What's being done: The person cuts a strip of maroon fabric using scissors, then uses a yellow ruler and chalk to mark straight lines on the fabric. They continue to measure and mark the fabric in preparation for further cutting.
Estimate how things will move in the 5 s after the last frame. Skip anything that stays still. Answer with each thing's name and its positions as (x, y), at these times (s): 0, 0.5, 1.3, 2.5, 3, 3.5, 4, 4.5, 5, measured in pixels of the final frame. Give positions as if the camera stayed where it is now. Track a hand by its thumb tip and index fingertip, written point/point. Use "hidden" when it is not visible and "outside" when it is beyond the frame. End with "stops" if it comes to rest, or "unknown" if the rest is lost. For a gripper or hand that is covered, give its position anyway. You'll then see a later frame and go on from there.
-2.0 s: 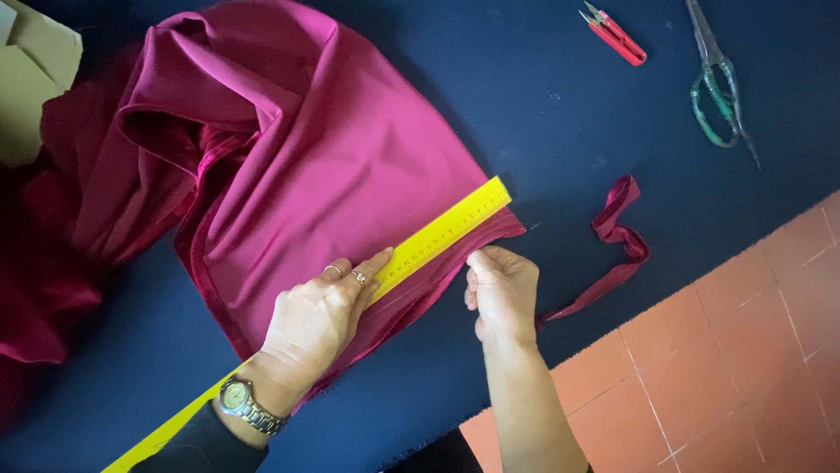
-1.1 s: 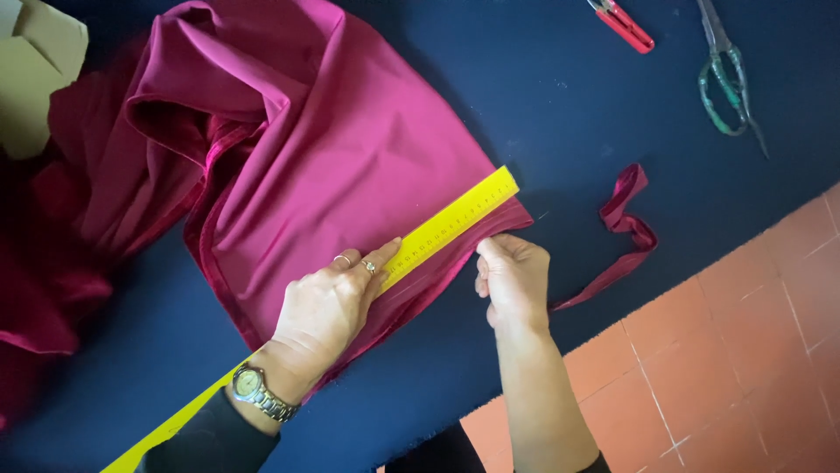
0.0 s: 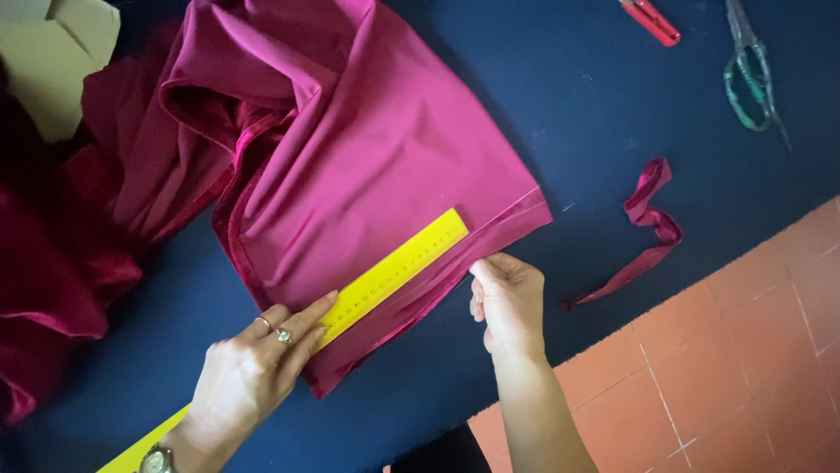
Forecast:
yellow ruler: (282, 348) (281, 352) (275, 356) (277, 352) (242, 360) (220, 388) (226, 387) stops
small white tailor's chalk: (472, 269) (474, 269) (444, 285) (422, 299) (424, 309) (421, 312) (421, 312) (420, 311) (419, 301)
left hand: (319, 334)/(327, 292) (318, 335)/(327, 291) (320, 333)/(326, 291) (315, 333)/(321, 294) (266, 355)/(270, 314) (248, 382)/(257, 338) (251, 383)/(258, 337) (253, 379)/(264, 334) (257, 375)/(268, 333)
right hand: (467, 253)/(468, 282) (468, 250)/(465, 273) (437, 262)/(441, 288) (415, 275)/(412, 304) (422, 295)/(416, 321) (421, 297)/(417, 323) (417, 294)/(411, 315) (416, 293)/(410, 310) (414, 282)/(410, 303)

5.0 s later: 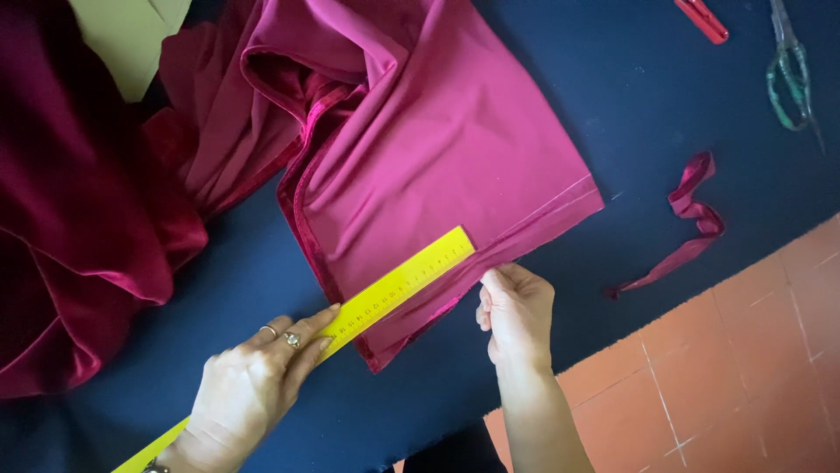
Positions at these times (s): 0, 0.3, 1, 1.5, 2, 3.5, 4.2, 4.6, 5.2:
yellow ruler: (294, 355) (294, 356) (287, 359) (285, 360) (284, 360) (279, 366) stops
small white tailor's chalk: (483, 280) (461, 294) (443, 303) (446, 304) (440, 305) (428, 312) (408, 330) (413, 328) (395, 342)
right hand: (477, 261)/(475, 282) (453, 272)/(453, 301) (434, 286)/(429, 304) (436, 285)/(432, 303) (430, 288)/(431, 316) (414, 296)/(411, 309) (394, 314)/(389, 331) (400, 313)/(397, 325) (382, 325)/(378, 345)

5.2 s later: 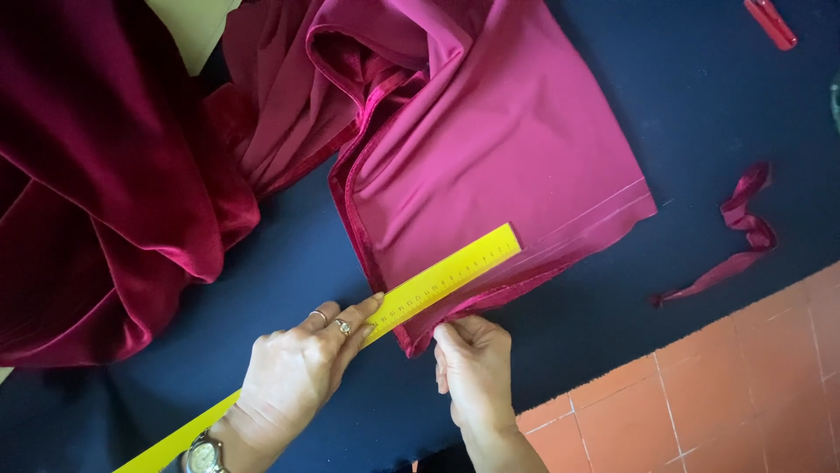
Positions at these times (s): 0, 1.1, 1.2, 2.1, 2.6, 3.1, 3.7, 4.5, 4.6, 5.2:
yellow ruler: (320, 351) (320, 348) (322, 348) (535, 372) stops
maroon fabric garment piece: (470, 146) (470, 146) (470, 146) (470, 146) (475, 139) (460, 114) (452, 114) (457, 111) stops
small white tailor's chalk: (437, 332) (409, 347) (407, 348) (728, 201) stops
left hand: (366, 334)/(373, 294) (368, 332)/(377, 292) (368, 333)/(377, 291) (598, 349)/(624, 326) (459, 336)/(465, 313) (380, 245)/(392, 244) (419, 294)/(398, 258) (403, 266)/(384, 254) (405, 264)/(384, 254) (414, 276)/(386, 255)
right hand: (429, 315)/(425, 335) (402, 333)/(397, 351) (399, 331)/(395, 356) (767, 186)/(759, 197) (703, 180)/(693, 180) (660, 90)/(649, 104) (655, 100)/(636, 113) (666, 103)/(650, 105) (665, 103)/(648, 105) (675, 106)/(658, 109)

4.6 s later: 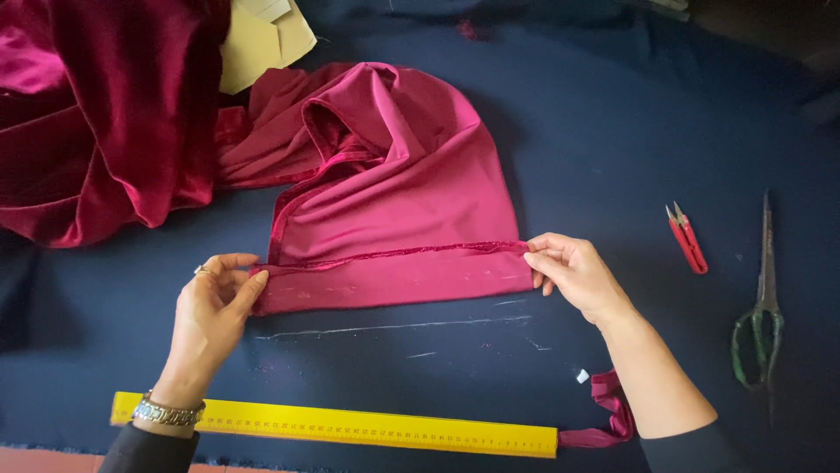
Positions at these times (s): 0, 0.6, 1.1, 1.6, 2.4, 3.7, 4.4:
yellow ruler: (333, 426) (333, 426) (333, 426) (333, 426) (333, 426) (323, 298) (339, 313)
maroon fabric garment piece: (390, 197) (390, 195) (393, 215) stops
small white tailor's chalk: (583, 376) (583, 376) (583, 376) (583, 376) (583, 376) (584, 401) (584, 381)
left hand: (266, 276)/(258, 263) (265, 287)/(258, 263) (254, 361)/(263, 353) (240, 372)/(255, 375) (302, 385)/(315, 362) (325, 312)/(344, 263) (395, 317)/(419, 289)
right hand: (529, 258)/(520, 255) (532, 263)/(523, 260) (537, 328)/(527, 321) (553, 331)/(536, 324) (595, 352)/(587, 348) (589, 411)/(585, 386) (587, 383)/(580, 381)

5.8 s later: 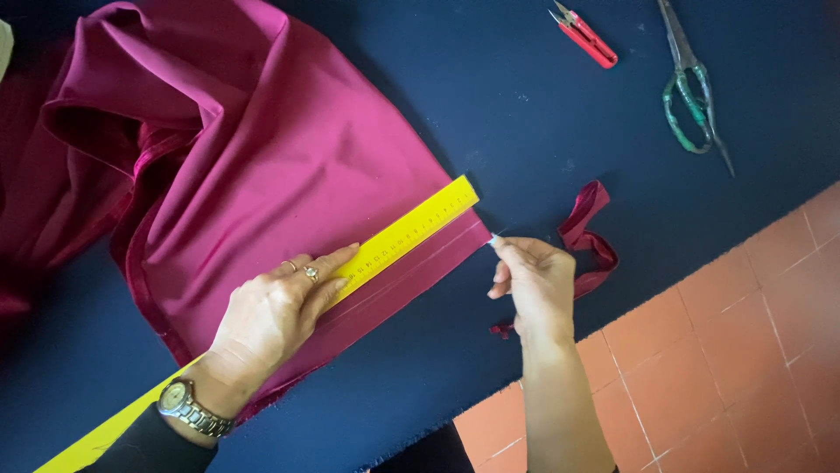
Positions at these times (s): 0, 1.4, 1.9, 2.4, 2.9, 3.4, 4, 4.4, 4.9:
yellow ruler: (269, 331) (260, 339) (255, 336) (254, 335) (253, 333) (251, 332) (253, 329) (258, 330) (262, 326)
small white tailor's chalk: (493, 240) (469, 225) (457, 233) (447, 238) (443, 241) (427, 249) (402, 274) (375, 292) (404, 268)
right hand: (496, 240)/(493, 244) (469, 229)/(463, 233) (462, 237)/(457, 241) (454, 240)/(449, 251) (446, 244)/(442, 252) (431, 251)/(425, 252) (404, 268)/(401, 274) (381, 279)/(373, 305) (407, 258)/(401, 277)

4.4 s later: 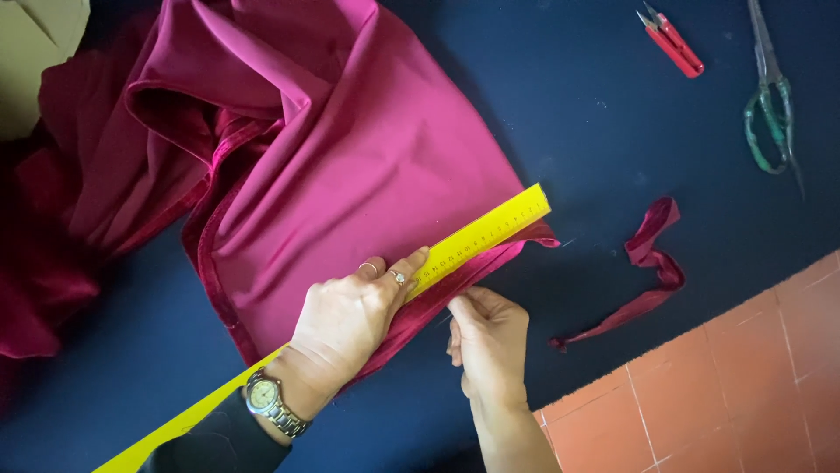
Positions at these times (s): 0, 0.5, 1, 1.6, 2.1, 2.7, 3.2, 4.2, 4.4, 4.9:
yellow ruler: (325, 334) (330, 330) (324, 341) outside stops
maroon fabric garment piece: (348, 181) (348, 181) (348, 181) (348, 181) (341, 205) (415, 116) (468, 168) outside (330, 204) (324, 228)
small white tailor's chalk: (451, 305) (481, 282) (580, 229) (656, 243) stops
left hand: (401, 291)/(415, 249) (408, 291)/(417, 248) (394, 320)/(404, 275) (340, 437)/(324, 418) (288, 395)/(266, 416) (596, 299)/(534, 215) outside unknown
right hand: (447, 288)/(441, 315) (474, 268)/(469, 287) (586, 237)/(585, 239) (537, 237)/(550, 218) (391, 376)/(403, 309) unknown

